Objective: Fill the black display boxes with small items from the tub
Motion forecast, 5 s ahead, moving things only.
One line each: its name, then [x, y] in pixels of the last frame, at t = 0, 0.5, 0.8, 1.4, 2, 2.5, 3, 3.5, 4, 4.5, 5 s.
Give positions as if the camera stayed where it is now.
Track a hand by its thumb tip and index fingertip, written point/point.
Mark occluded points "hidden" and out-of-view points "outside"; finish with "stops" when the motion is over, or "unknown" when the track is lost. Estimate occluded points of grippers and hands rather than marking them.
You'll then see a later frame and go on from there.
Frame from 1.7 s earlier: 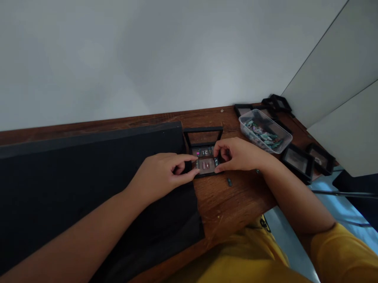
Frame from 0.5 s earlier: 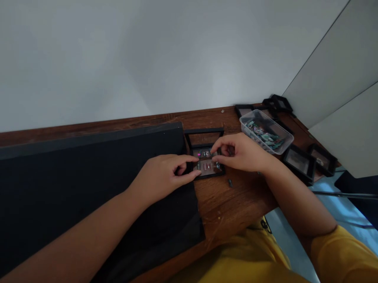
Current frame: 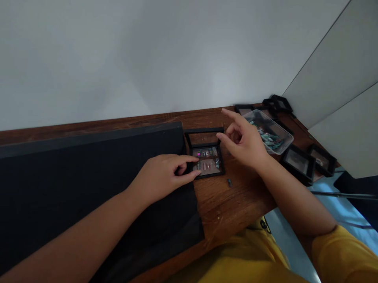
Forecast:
left hand: [198, 169]/[197, 163] [198, 169]/[197, 163] [198, 170]/[197, 163] [197, 170]/[194, 168] [196, 170]/[178, 176] [196, 169]/[176, 176] [178, 156]/[182, 148] [197, 173]/[191, 140] [200, 178]/[192, 143] [199, 179]/[190, 148] [200, 179]/[188, 154]
right hand: [218, 135]/[218, 112] [217, 137]/[217, 136] [218, 140]/[222, 142] [208, 153]/[221, 156] [209, 155]/[221, 158] [209, 159]/[221, 161] [210, 167]/[221, 165] [210, 173]/[223, 169] [212, 176]/[221, 171] stops

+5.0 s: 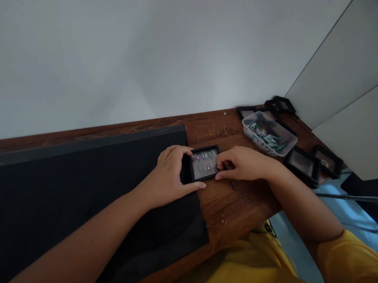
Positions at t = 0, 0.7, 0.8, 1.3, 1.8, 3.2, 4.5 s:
black display box with decorated nails: [204, 164] [203, 155] [202, 154] [202, 154] [194, 162] [192, 162] [194, 159]
left hand: [203, 181]/[191, 156] [202, 173]/[179, 148] [202, 174]/[178, 148] [198, 168]/[181, 135] [197, 162]/[188, 144] [188, 162]/[184, 155] [190, 154]/[186, 148]
right hand: [216, 178]/[224, 174] [213, 142]/[216, 139] [209, 146]/[213, 150] [206, 147]/[216, 154] [198, 157]/[205, 161] [195, 161]/[198, 163] [197, 159]/[199, 161]

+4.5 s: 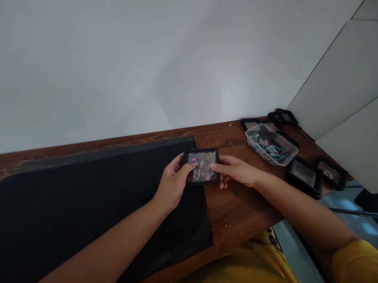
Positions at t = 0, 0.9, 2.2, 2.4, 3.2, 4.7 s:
left hand: [199, 162]/[196, 156] [198, 167]/[196, 153] [199, 162]/[196, 151] [199, 164]/[197, 152] [201, 167]/[196, 163] [202, 170]/[196, 166]

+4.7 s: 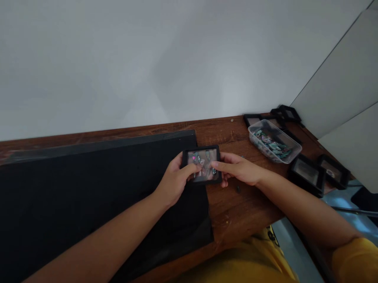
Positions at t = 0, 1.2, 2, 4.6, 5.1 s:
right hand: [204, 165]/[209, 166] [207, 164]/[208, 165] [206, 173]/[207, 166] [220, 160]/[214, 155] [212, 160]/[213, 153]

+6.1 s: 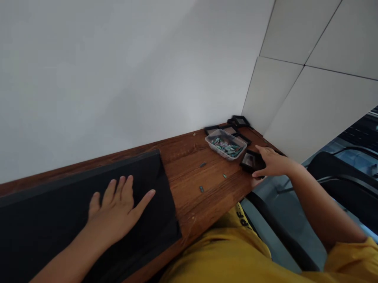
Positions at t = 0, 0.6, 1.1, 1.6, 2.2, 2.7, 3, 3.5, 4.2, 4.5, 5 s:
empty black display box: [253, 162] [255, 163] [147, 178] [139, 179] [136, 179] [142, 189] [144, 186] [144, 187] [142, 187] [141, 178] [145, 190]
left hand: [135, 197]/[142, 186] [154, 182]/[146, 166] [143, 198]/[156, 168] [143, 185]/[136, 163] [150, 191]/[127, 165] [166, 212]/[129, 163] [125, 214]/[158, 164] [147, 196]/[154, 166] [156, 195]/[134, 173] [145, 201]/[121, 176] [143, 192]/[142, 197]
right hand: [252, 173]/[252, 145] [255, 179]/[250, 148] [152, 200]/[163, 161] [147, 202]/[155, 158] [147, 207]/[150, 154] [150, 214]/[140, 170] [153, 201]/[144, 163] [155, 204]/[143, 164] [151, 210]/[132, 173] [145, 210]/[145, 160] [159, 214]/[135, 173]

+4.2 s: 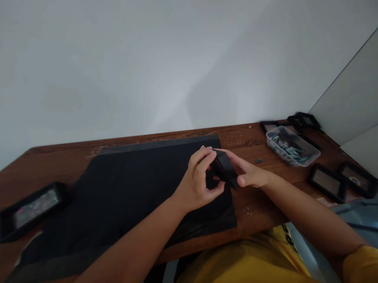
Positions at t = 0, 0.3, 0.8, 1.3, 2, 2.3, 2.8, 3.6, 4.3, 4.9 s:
empty black display box: [224, 169] [224, 160] [221, 172] [221, 174] [213, 165] [215, 162] [212, 164] [210, 163] [221, 156] [225, 159]
left hand: [221, 177]/[219, 154] [220, 182]/[206, 153] [216, 172]/[212, 175] [217, 173]/[211, 176] [221, 174]/[214, 182] [220, 172]/[220, 169] [214, 170]/[215, 174] [215, 172]/[216, 173] [217, 168]/[218, 177] [221, 170]/[217, 160]
right hand: [229, 194]/[208, 152] [219, 190]/[220, 143] [223, 196]/[210, 153] [222, 200]/[208, 155] [218, 181]/[222, 174] [214, 179]/[218, 168] [212, 185]/[212, 171] [217, 172]/[216, 170] [237, 141]/[231, 137] [236, 142]/[233, 135]

